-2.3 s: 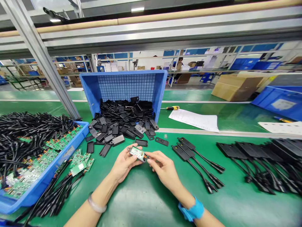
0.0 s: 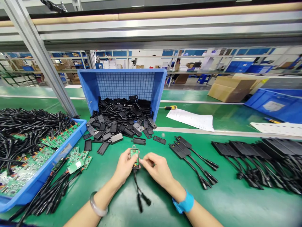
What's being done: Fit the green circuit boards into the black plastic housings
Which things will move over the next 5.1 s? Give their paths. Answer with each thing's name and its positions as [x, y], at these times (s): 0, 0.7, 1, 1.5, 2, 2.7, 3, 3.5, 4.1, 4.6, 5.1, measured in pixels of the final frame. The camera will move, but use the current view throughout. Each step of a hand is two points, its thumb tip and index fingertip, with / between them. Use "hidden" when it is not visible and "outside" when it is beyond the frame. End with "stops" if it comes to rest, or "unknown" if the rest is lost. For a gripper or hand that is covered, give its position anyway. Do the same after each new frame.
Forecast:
green circuit board with cables: [134, 157] [138, 162] [138, 161] [135, 156] [136, 154] [138, 159] hidden hidden hidden hidden hidden
black housing base: [134, 158] [138, 162] [137, 162] [135, 156] [136, 155] [140, 159] [140, 159] [142, 155] hidden hidden hidden
black housing cover: [159, 140] [159, 140] [159, 140] [159, 140] [154, 140] [142, 157] [142, 157] [143, 154] [178, 150] [172, 152] [172, 152]
left hand: [140, 154]/[139, 154] [141, 165]/[144, 168] [143, 165]/[143, 167] [143, 156]/[140, 155] [145, 162]/[141, 153] [150, 170]/[147, 157] [149, 168]/[147, 159] [151, 171]/[145, 149] [124, 159]/[127, 149] [46, 182]/[47, 183] [44, 183]/[48, 184]
right hand: [141, 160]/[143, 166] [143, 159]/[141, 161] [143, 159]/[142, 162] [161, 130]/[161, 128] [154, 141]/[152, 138] [144, 152]/[146, 150] [145, 149]/[145, 150] [142, 157]/[143, 145] [163, 153]/[161, 149] [148, 162]/[146, 159] [147, 164]/[144, 162]

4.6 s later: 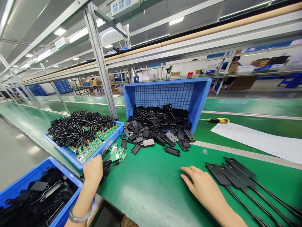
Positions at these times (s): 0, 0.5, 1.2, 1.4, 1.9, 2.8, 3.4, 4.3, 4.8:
green circuit board with cables: hidden hidden [177, 154] [177, 154] [182, 161] [167, 155] [166, 158] [167, 158] [172, 166]
black housing base: [136, 149] [136, 149] [138, 146] [144, 143] [157, 153] [166, 159] [164, 161] [165, 161] [170, 169]
left hand: [100, 160]/[99, 161] [99, 160]/[99, 162] [138, 150]/[136, 142] [148, 146]/[146, 141] [157, 148]/[161, 151] [169, 159]/[167, 148] [170, 155]/[167, 154] [171, 156]/[167, 153] [180, 173]/[181, 172]
right hand: [184, 174]/[180, 170] [182, 175]/[178, 173] [172, 167]/[166, 163] [169, 167]/[166, 157] [181, 173]/[178, 173] [179, 167]/[177, 166] [172, 170]/[173, 175] [171, 165]/[175, 175] [177, 167]/[173, 167]

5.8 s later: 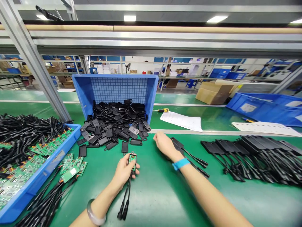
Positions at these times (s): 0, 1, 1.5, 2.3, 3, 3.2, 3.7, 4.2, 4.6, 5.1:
black housing cover: [136, 143] [142, 143] [139, 156] [139, 163] [159, 152] [154, 155] [152, 156] [153, 158] [153, 157] [157, 159]
left hand: [138, 160]/[136, 158] [140, 162]/[137, 155] [144, 172]/[140, 157] [147, 170]/[145, 162] [145, 171]/[138, 150] [143, 170]/[137, 151] [141, 166]/[135, 150] [140, 164]/[135, 149] [140, 164]/[135, 149] [140, 165]/[137, 151]
right hand: [155, 139]/[154, 142] [143, 148]/[143, 136] [141, 159]/[141, 147] [142, 152]/[141, 159] [162, 159]/[163, 147] [158, 162]/[158, 149] [146, 160]/[157, 143] [151, 172]/[156, 142] [150, 169]/[158, 144] [164, 154]/[165, 145]

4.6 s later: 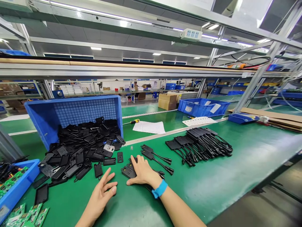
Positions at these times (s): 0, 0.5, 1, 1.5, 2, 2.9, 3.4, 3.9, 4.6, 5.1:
black housing cover: hidden [134, 162] [123, 172] [124, 175] [124, 177] hidden hidden hidden hidden hidden
black housing cover: [128, 172] [131, 172] [125, 185] [124, 192] [123, 191] hidden hidden hidden hidden hidden
assembled black housing with cables: hidden [139, 156] [124, 164] [127, 168] [125, 170] hidden hidden hidden hidden hidden
assembled black housing with cables: [148, 154] [148, 154] [148, 154] [148, 154] [148, 154] [148, 154] [148, 154] [148, 152] [170, 144] hidden
assembled black housing with cables: [148, 149] [148, 149] [148, 149] [148, 149] [148, 149] [148, 149] [148, 149] [147, 147] [173, 141] hidden
left hand: [113, 184]/[110, 169] [114, 185]/[112, 171] [117, 191]/[120, 178] [122, 198]/[125, 188] [120, 195]/[121, 181] [119, 196]/[116, 172] [120, 194]/[119, 172] [119, 196]/[118, 174] [119, 197]/[118, 175] [123, 205]/[120, 176]
right hand: [126, 185]/[131, 156] [136, 165]/[136, 155] [127, 174]/[123, 171] [137, 170]/[131, 170] [126, 182]/[121, 169] [165, 149]/[171, 141] [177, 141]/[184, 135] [149, 157]/[146, 143] [169, 146]/[172, 140] [160, 150]/[163, 145]

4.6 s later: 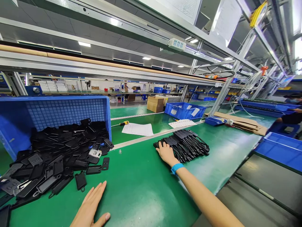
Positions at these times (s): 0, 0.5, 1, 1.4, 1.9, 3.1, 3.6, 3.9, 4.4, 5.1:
green circuit board with cables: hidden hidden outside [38, 204] [95, 185] [85, 196] [85, 195] [86, 191] [85, 192] [84, 195]
black housing base: [81, 180] [81, 180] [81, 180] [81, 180] [84, 192] [85, 197] [85, 195] [80, 193] [86, 193] [85, 196]
left hand: [105, 210]/[105, 184] [109, 219]/[107, 185] outside [24, 216]/[39, 204] [82, 201]/[81, 192] [87, 190]/[88, 185] [83, 189]/[83, 182] [85, 191]/[84, 178] [86, 193]/[85, 177] [85, 188]/[85, 182]
right hand: [157, 148]/[159, 143] [148, 153]/[152, 147] [82, 219]/[79, 217] [81, 216]/[73, 220] [95, 191]/[98, 194] [94, 200]/[89, 197] [91, 202]/[97, 207] [94, 193]/[101, 198] [92, 195]/[101, 200] [90, 199]/[99, 204]

